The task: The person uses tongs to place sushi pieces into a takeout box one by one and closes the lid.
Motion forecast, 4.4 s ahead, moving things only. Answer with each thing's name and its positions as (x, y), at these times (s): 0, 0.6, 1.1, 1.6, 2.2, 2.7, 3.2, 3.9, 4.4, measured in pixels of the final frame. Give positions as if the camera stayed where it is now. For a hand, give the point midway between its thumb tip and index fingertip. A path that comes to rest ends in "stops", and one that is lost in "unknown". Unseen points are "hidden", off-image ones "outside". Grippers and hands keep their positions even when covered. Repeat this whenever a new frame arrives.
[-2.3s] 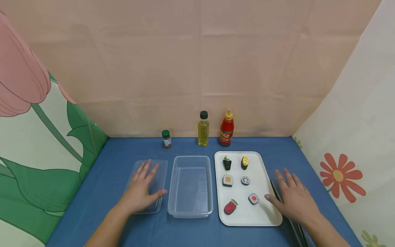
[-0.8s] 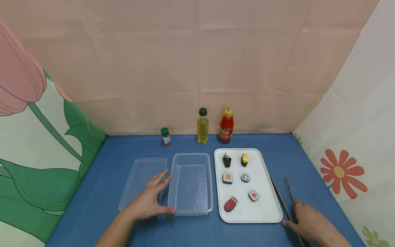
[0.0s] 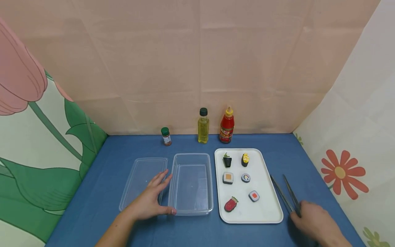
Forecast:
metal tongs: (289, 205) (292, 194) (289, 184) (277, 177) (262, 175) (252, 175) (249, 174) stops
right hand: (293, 217) (295, 199) (291, 191) (280, 184) (266, 183) (257, 183) (253, 183) stops

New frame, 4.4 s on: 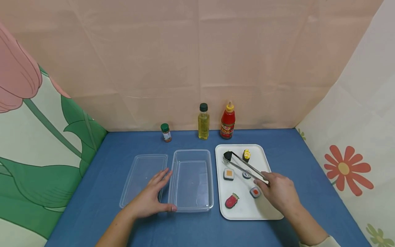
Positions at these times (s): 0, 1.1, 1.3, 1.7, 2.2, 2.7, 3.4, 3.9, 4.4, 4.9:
metal tongs: (249, 170) (250, 172) (250, 172) (250, 170) (248, 167) (244, 166) (228, 168) (218, 171) (213, 173) (209, 173)
dark seaweed sushi cone with green topping: (228, 156) (230, 156) (230, 156) (228, 154) (225, 150) (218, 148) (202, 151) (192, 158) (187, 163) (184, 164)
right hand: (255, 178) (256, 180) (256, 180) (256, 178) (254, 176) (250, 174) (236, 176) (225, 179) (218, 181) (213, 179)

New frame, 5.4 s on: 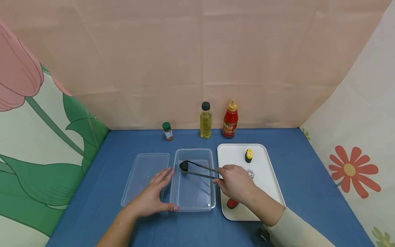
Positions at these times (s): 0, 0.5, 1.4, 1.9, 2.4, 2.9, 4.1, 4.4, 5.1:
metal tongs: (209, 173) (210, 173) (217, 172) (227, 170) (238, 169) (250, 168) (269, 171) stops
right hand: (212, 178) (213, 179) (221, 179) (232, 176) (244, 177) (256, 176) (273, 177) (274, 179) (275, 181)

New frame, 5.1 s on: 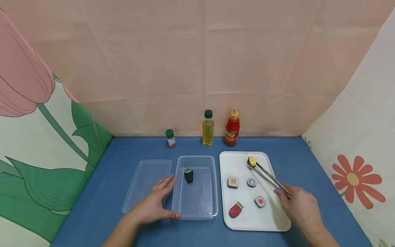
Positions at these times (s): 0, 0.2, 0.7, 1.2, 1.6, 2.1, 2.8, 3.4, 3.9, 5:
metal tongs: (273, 180) (274, 181) (273, 180) (270, 179) (265, 179) (259, 178) (248, 179) (236, 185) (226, 190) (212, 194)
yellow corn-topped sushi: (251, 163) (253, 162) (251, 162) (246, 160) (241, 159) (234, 158) (220, 161) (208, 169) (199, 175) (187, 186)
right hand: (277, 189) (278, 188) (278, 189) (275, 188) (271, 186) (266, 185) (253, 187) (243, 192) (234, 196) (216, 200)

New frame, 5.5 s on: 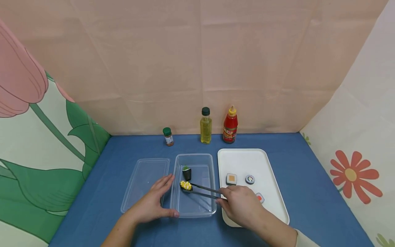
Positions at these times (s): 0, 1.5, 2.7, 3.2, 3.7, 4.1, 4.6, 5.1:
metal tongs: (210, 193) (230, 187) (254, 190) (256, 192) (257, 192) (258, 191) (256, 189) (251, 186)
square sushi roll with orange center: (231, 179) (231, 179) (231, 179) (231, 179) (232, 178) (232, 177) (229, 173) (224, 171)
right hand: (215, 197) (240, 195) (262, 197) (262, 199) (264, 199) (265, 198) (264, 196) (258, 194)

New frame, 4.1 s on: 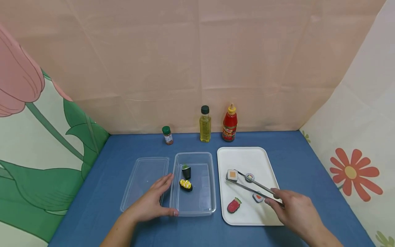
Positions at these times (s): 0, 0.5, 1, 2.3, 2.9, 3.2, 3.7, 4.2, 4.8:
metal tongs: (258, 190) (255, 187) (251, 185) (223, 195) (215, 202) (212, 202) (210, 202) (210, 201) (213, 200)
square sushi roll with orange center: (232, 176) (229, 172) (223, 170) (194, 185) (185, 196) stops
right hand: (265, 197) (264, 195) (258, 193) (229, 201) (221, 207) (218, 207) (214, 204) (215, 204) (219, 203)

